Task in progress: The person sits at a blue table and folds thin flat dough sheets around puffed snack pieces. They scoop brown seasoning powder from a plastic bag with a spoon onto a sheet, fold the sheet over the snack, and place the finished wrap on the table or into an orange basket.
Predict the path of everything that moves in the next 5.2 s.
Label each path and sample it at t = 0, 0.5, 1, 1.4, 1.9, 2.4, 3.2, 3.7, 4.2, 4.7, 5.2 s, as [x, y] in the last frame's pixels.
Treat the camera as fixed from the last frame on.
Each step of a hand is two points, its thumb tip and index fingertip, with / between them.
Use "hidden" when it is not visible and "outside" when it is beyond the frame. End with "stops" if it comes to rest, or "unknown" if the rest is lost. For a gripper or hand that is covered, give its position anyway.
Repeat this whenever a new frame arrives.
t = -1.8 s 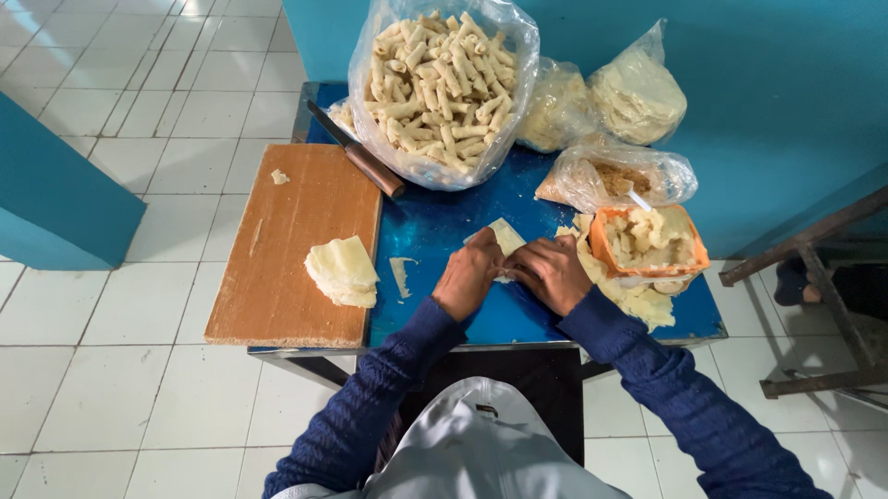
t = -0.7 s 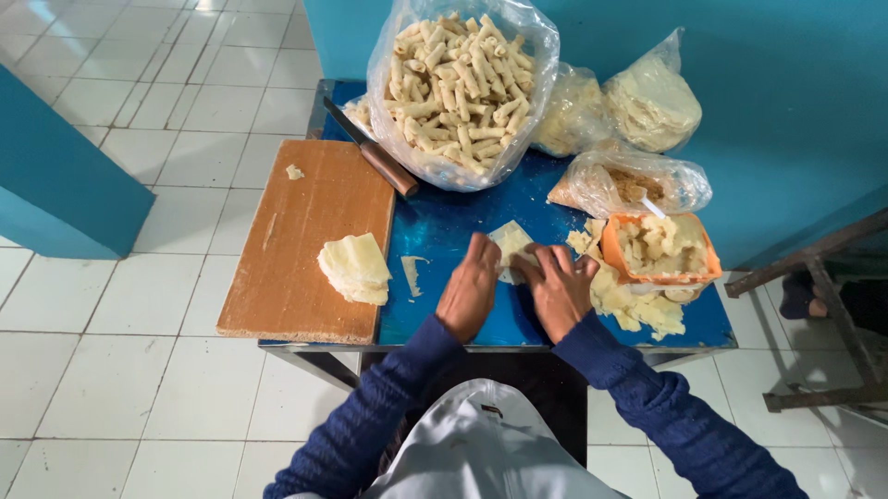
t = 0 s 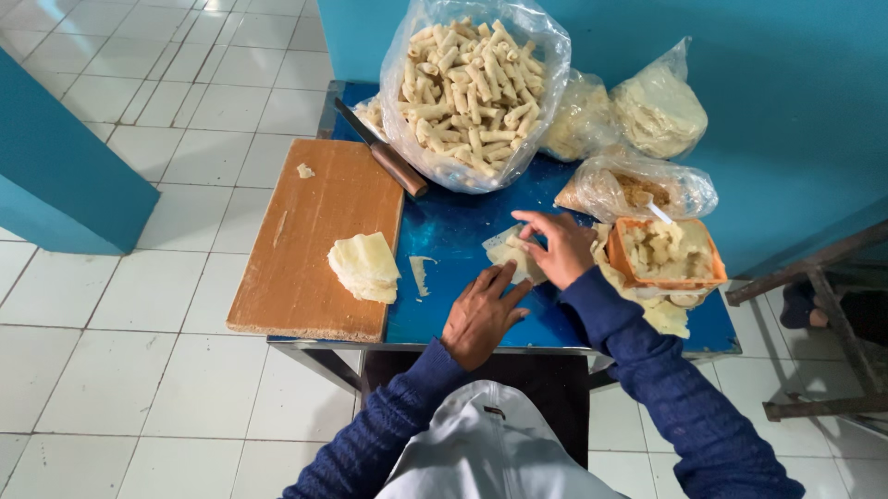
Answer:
small rolled dough wrap: [522, 243] [533, 220] [531, 280] [524, 288] [523, 295] [527, 299] [522, 302] [523, 307] [512, 206] hidden hidden
left hand: [526, 316]/[530, 281] [526, 312]/[529, 282] [518, 281]/[521, 271] [519, 291]/[518, 285] [521, 298]/[514, 289] [516, 299]/[509, 292] [522, 304]/[521, 295] [522, 307]/[522, 300] [495, 287]/[493, 267] [496, 273]/[477, 264] [499, 269]/[493, 259]
right hand: [526, 246]/[516, 213] [533, 221]/[537, 192] [533, 295]/[535, 271] [537, 299]/[540, 281] [539, 310]/[539, 290] [645, 294]/[649, 279] [574, 323]/[536, 295] [575, 321]/[541, 307] [530, 215]/[544, 161] [633, 178]/[619, 164] [651, 215]/[652, 205]

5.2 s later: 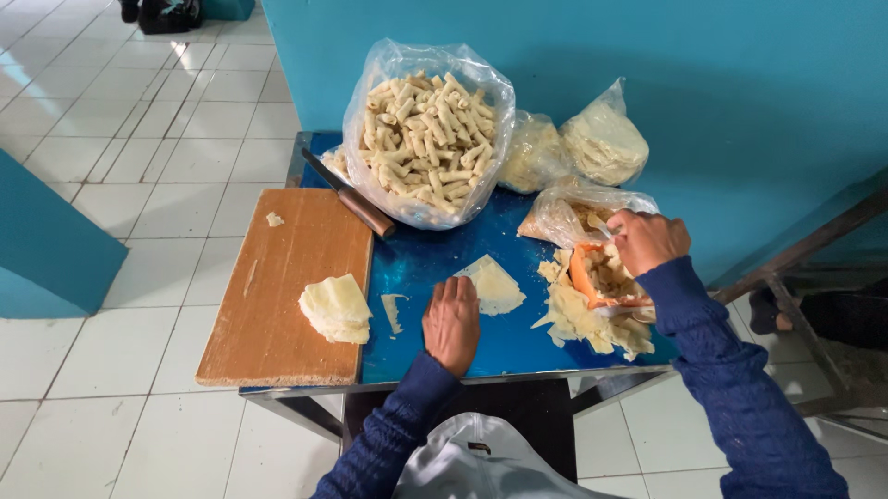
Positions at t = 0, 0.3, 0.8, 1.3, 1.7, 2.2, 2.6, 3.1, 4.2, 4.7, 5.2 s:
white plastic spoon: [606, 229] [602, 226] [597, 221] [603, 225] [608, 227] [625, 232] stops
thin torn dough sheet piece: hidden hidden hidden hidden hidden [561, 307] [523, 304] [499, 325] [488, 297] [494, 305] [494, 292]
tiny dough scrap: hidden hidden hidden hidden hidden hidden hidden hidden [438, 329] [428, 328] [419, 327]
left hand: [475, 300]/[468, 291] [473, 299]/[472, 289] [473, 300]/[472, 277] [470, 305]/[459, 271] [520, 311]/[523, 299] [551, 299]/[548, 295] [506, 285]/[512, 293] [489, 324]/[479, 317] [424, 335]/[428, 316] [484, 309]/[477, 305] [481, 301]/[468, 285]
right hand: [613, 237]/[613, 228] [611, 239]/[615, 228] [615, 223]/[616, 225] [618, 222]/[614, 221] [626, 220]/[626, 222] [579, 311]/[571, 288] [538, 305]/[537, 277] [510, 321]/[501, 293] [486, 304]/[479, 274] [488, 316]/[477, 274] [510, 295]/[508, 264]

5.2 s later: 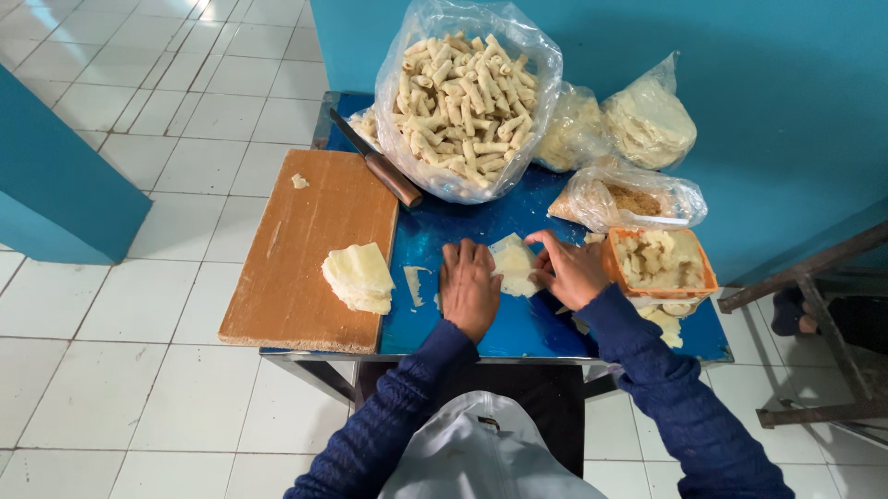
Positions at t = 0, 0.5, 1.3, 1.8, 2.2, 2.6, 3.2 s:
white plastic spoon: [663, 220] [646, 219] [647, 209] [553, 262] [541, 269] [541, 271] [657, 208]
right hand: [530, 276]/[530, 244] [666, 205]/[663, 210] [673, 208]/[666, 207] [576, 253]/[572, 254] [561, 267]/[559, 264] [567, 272]/[562, 265] [676, 199]/[677, 210]

